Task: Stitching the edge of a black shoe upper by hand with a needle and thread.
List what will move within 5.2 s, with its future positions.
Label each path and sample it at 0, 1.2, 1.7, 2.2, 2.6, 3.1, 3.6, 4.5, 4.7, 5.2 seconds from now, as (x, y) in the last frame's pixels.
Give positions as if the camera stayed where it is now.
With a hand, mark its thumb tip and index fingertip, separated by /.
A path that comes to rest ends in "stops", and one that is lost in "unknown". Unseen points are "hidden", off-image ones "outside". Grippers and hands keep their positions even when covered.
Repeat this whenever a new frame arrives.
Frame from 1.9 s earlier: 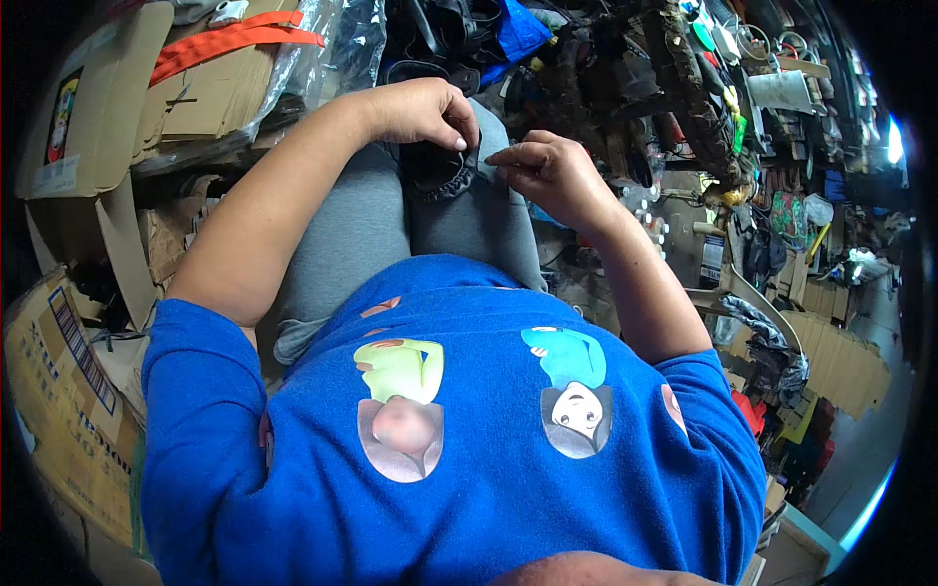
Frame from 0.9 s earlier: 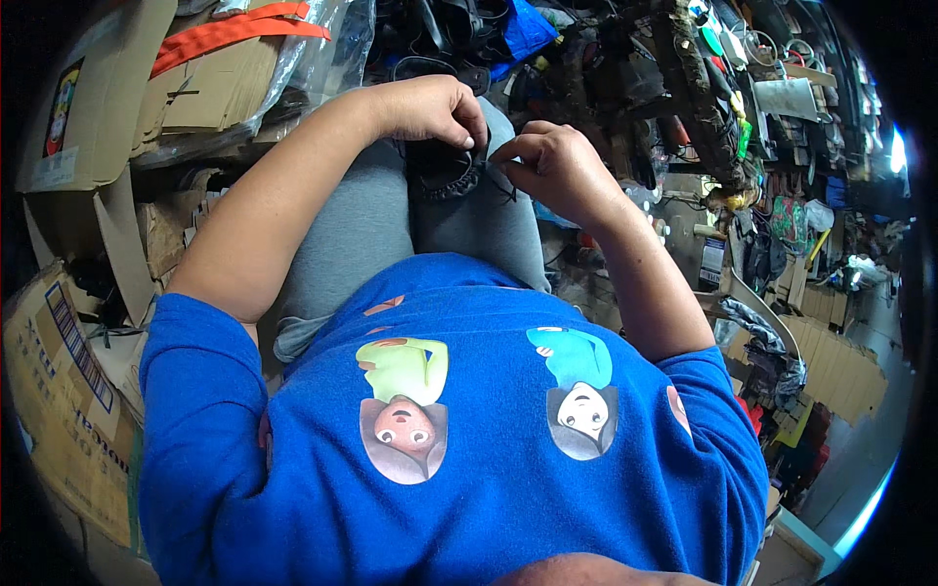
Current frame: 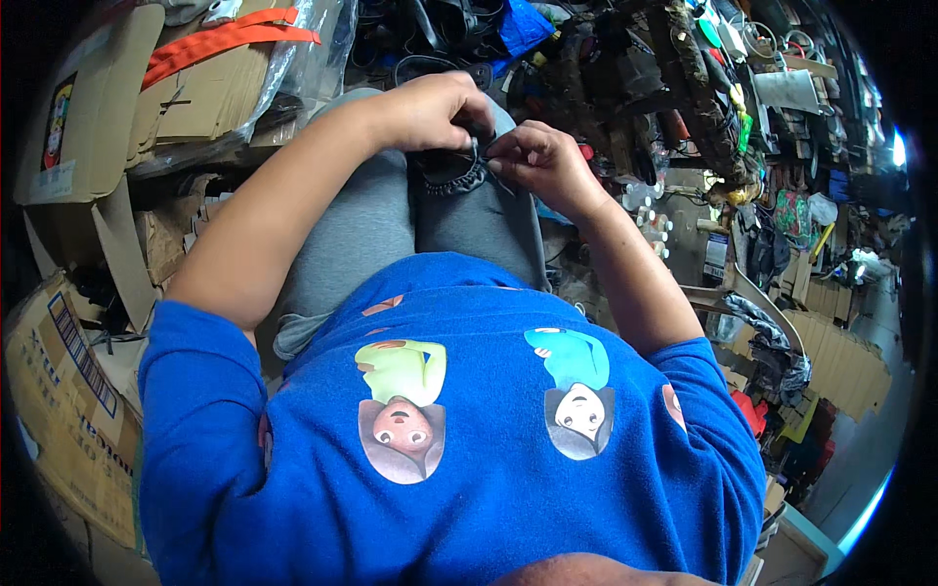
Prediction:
black leather shoe upper: (447, 149) (446, 130) (445, 131) (447, 131) (445, 131) (446, 130) (448, 128) (459, 123) (460, 114) (453, 119)
steel sewing needle: hidden (447, 155) (451, 158) (456, 158) (449, 161) (448, 154) (461, 163) (507, 177) hidden hidden
black sewing thread: (507, 189) (499, 202) (499, 200) (498, 200) (497, 197) (499, 197) (491, 191) (498, 183) (501, 195) (486, 172)
left hand: (451, 134)/(479, 127) (401, 156)/(430, 148) (412, 159)/(435, 155) (424, 156)/(442, 154) (422, 166)/(434, 155) (424, 157)/(439, 149) (446, 164)/(444, 151) (460, 156)/(453, 149) (491, 155)/(450, 153) (437, 152)/(444, 149)
right hand: (495, 170)/(488, 158) (503, 161)/(484, 156) (503, 171)/(481, 158) (498, 173)/(476, 159) (495, 174)/(479, 156) (493, 174)/(479, 158) (477, 164)/(473, 154) (517, 181)/(523, 174) (540, 138)/(543, 132) (504, 165)/(497, 160)

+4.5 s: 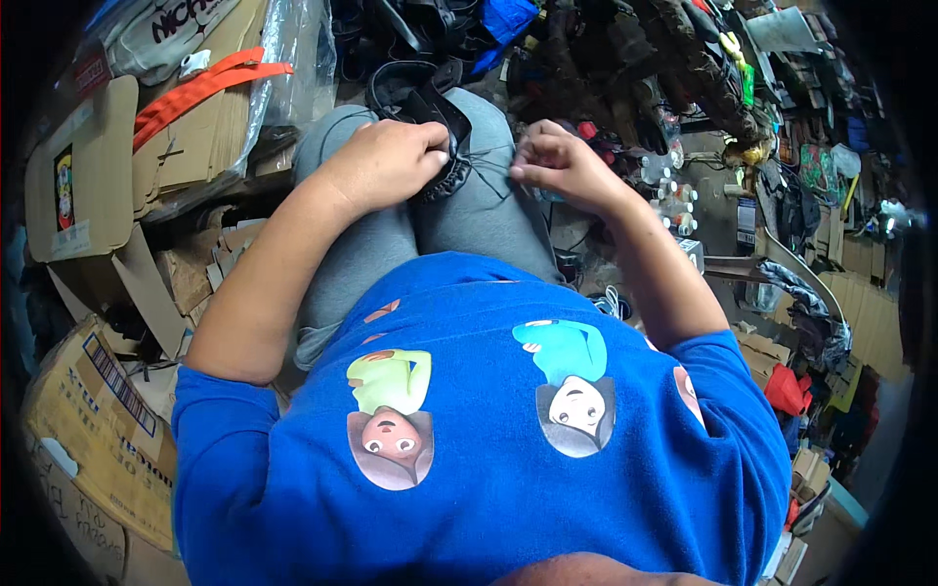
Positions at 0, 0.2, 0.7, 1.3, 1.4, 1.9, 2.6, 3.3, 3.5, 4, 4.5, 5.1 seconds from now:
black leather shoe upper: (435, 123) (435, 114) (430, 121) (427, 128) (431, 127) (422, 127) (414, 141) (414, 141) (430, 147) (427, 140) stops
steel sewing needle: (500, 168) hidden hidden hidden hidden (416, 174) (500, 170) (480, 143) (475, 137) (467, 152) (466, 160) (453, 156)
black sewing thread: (490, 176) (496, 188) (474, 167) (488, 139) (493, 139) (410, 146) (474, 173) (490, 156) (498, 155) (493, 160) (491, 174) (478, 184)
left hand: (443, 156)/(437, 149) (475, 149)/(436, 154) (421, 155)/(428, 152) (418, 167)/(423, 160) (423, 171)/(428, 163) (369, 194)/(384, 182) (311, 194)/(342, 211) (363, 191)/(382, 155) (443, 152)/(456, 123) (444, 158)/(452, 146) (437, 164)/(460, 152) (434, 168)/(459, 155)
right hand: (510, 171)/(515, 163) (525, 123)/(529, 116) (493, 157)/(485, 153) (703, 67)/(686, 54) (672, 54)/(636, 44) (438, 180)/(438, 153) (549, 175)/(518, 163) (576, 198)/(555, 187) (501, 143)/(491, 135) (489, 146)/(478, 141) (488, 171)/(472, 160) (491, 159)/(473, 163)

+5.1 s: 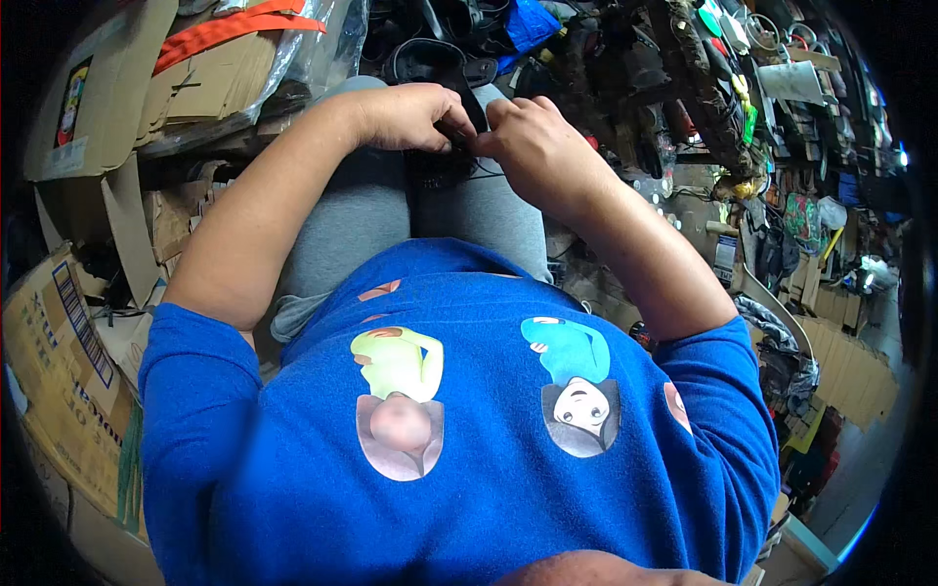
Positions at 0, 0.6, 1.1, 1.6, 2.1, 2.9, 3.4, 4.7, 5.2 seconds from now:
black leather shoe upper: (443, 123) (444, 124) (440, 115) (440, 115) (440, 115) (439, 116) (427, 97) (446, 116) (448, 118)
steel sewing needle: (467, 142) (465, 132) (341, 141) (363, 53) hidden hidden hidden hidden hidden
black sewing thread: (487, 173) (482, 166) (489, 139) (495, 142) (493, 141) (420, 117) hidden hidden (504, 168)
left hand: (446, 151)/(472, 144) (456, 144)/(463, 128) (327, 143)/(314, 140) (354, 23)/(346, 76) (302, 35)/(300, 65) (415, 91)/(396, 82) (360, 60)/(343, 48) (471, 136)/(474, 116) (472, 133)/(460, 110)
right hand: (505, 151)/(485, 153) (483, 153)/(471, 142) (655, 166)/(611, 144) (637, 178)/(610, 156) (596, 188)/(582, 182) (464, 141)/(477, 99) (453, 152)/(476, 107) (475, 159)/(487, 154) (546, 174)/(565, 195)

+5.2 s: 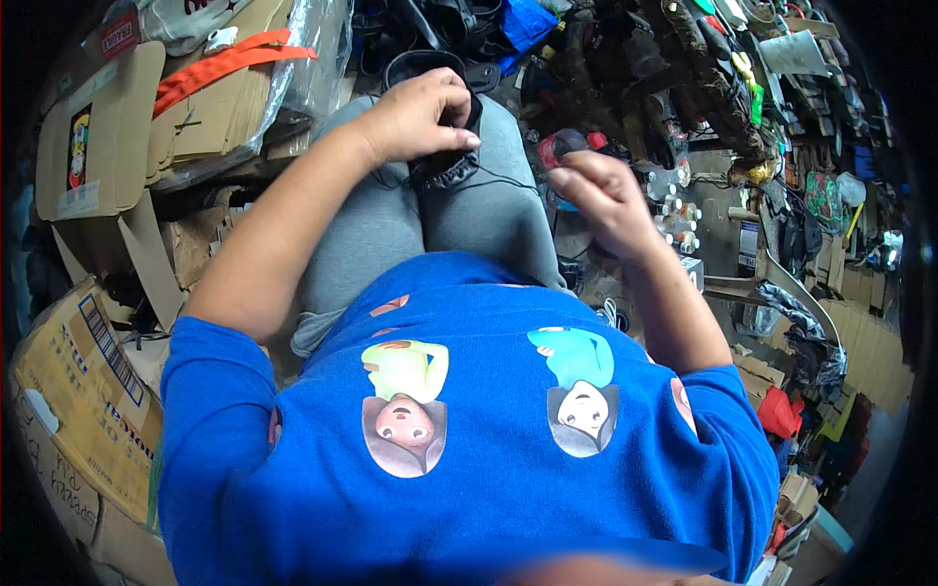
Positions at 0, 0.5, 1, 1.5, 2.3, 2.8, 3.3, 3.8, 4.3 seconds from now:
steel sewing needle: (545, 177) (488, 152) (478, 154) stops
left hand: (469, 144)/(455, 122) (457, 137)/(466, 131) (450, 138)/(470, 135) (454, 145)/(473, 140) (366, 79)/(398, 56) (398, 171)/(418, 156) (418, 158)/(435, 148) (415, 158)/(436, 147) (432, 162)/(449, 147)
right hand: (543, 179)/(566, 198) (516, 163)/(499, 151) (512, 163)/(495, 150) (511, 163)/(489, 152) (504, 165)/(486, 150) (512, 178)/(483, 161) (532, 163)/(487, 149) (513, 156)/(486, 149) (504, 171)/(480, 156)

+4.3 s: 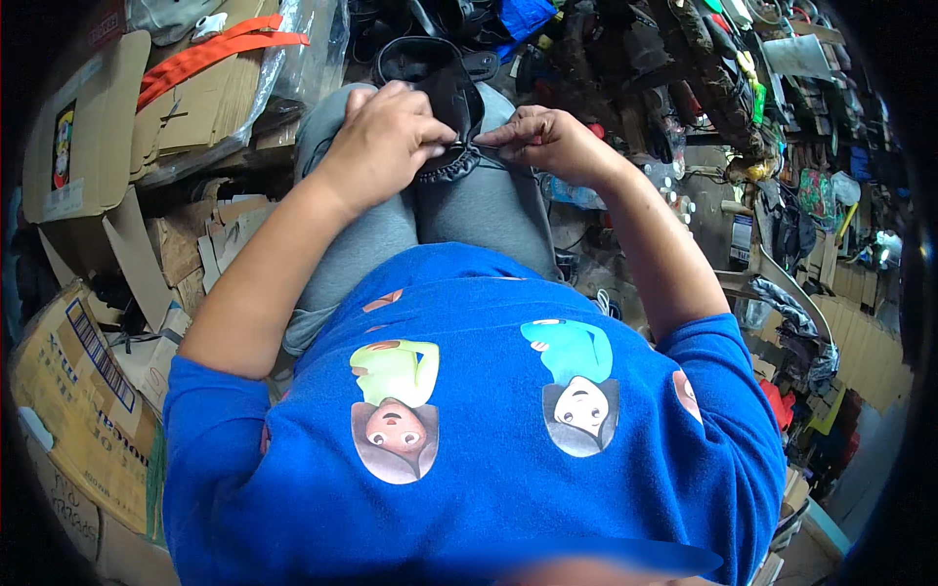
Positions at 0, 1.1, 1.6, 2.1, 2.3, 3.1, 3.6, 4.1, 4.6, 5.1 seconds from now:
steel sewing needle: (457, 142) (490, 139) hidden hidden hidden (501, 166) (488, 151) (477, 138) (472, 145) (459, 134)
black sewing thread: (501, 167) (499, 165) (501, 166) (497, 162) (471, 147) (473, 159) (498, 139) (505, 148) (494, 162) (484, 167)
left hand: (430, 150)/(448, 135) (416, 149)/(412, 143) (439, 142)/(443, 137) (430, 146)/(435, 137) (398, 155)/(410, 147) (334, 215)/(333, 207) (316, 157)/(326, 126) (454, 138)/(451, 123) (441, 151)/(465, 142) (441, 143)/(462, 131)
right hand: (503, 160)/(479, 145) (496, 144)/(505, 146) (537, 141)/(542, 138) (496, 141)/(494, 133) (501, 139)/(492, 135) (525, 166)/(522, 159) (585, 162)/(580, 151) (499, 132)/(488, 125) (497, 160)/(479, 147) (488, 147)/(482, 147)

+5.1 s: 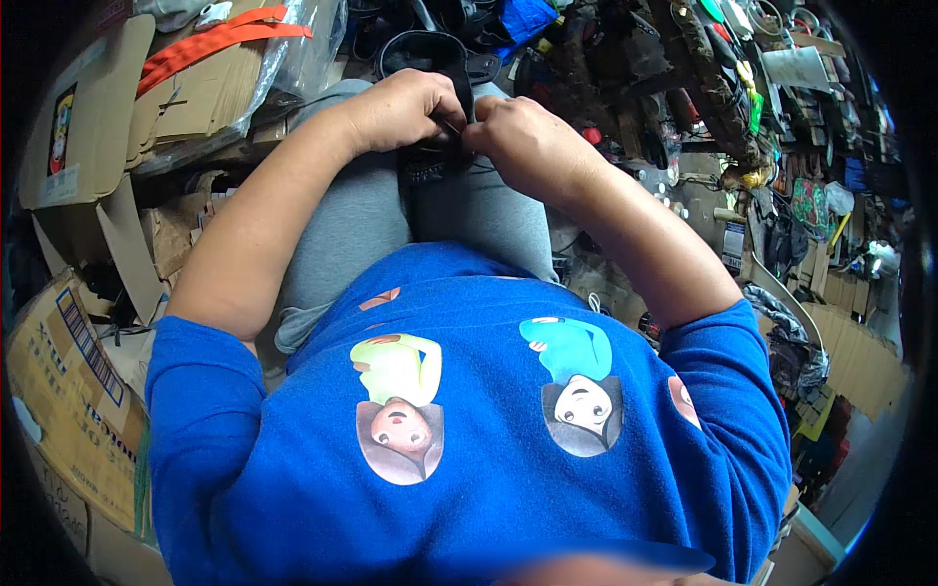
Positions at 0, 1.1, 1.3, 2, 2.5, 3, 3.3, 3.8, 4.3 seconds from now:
black leather shoe upper: (434, 117) (432, 108) (432, 108) (432, 108) (421, 114) (432, 111) (451, 106) (446, 120) (438, 120)
steel sewing needle: (457, 133) (335, 164) hidden hidden hidden hidden hidden hidden hidden
black sewing thread: (482, 167) (485, 140) (480, 140) (486, 136) (353, 144) hidden hidden hidden (504, 143)
left hand: (440, 142)/(461, 131) (326, 175)/(315, 162) (273, 69)/(284, 101) (252, 85)/(269, 93) (428, 202)/(427, 172) (408, 130)/(408, 106) (426, 125)/(430, 99) (469, 137)/(469, 120) (467, 132)/(460, 113)
right hand: (486, 147)/(480, 147) (638, 125)/(607, 108) (618, 145)/(589, 130) (623, 130)/(601, 122) (448, 116)/(461, 72) (451, 162)/(474, 143) (467, 146)/(488, 135) (477, 168)/(497, 170) (532, 169)/(535, 165)

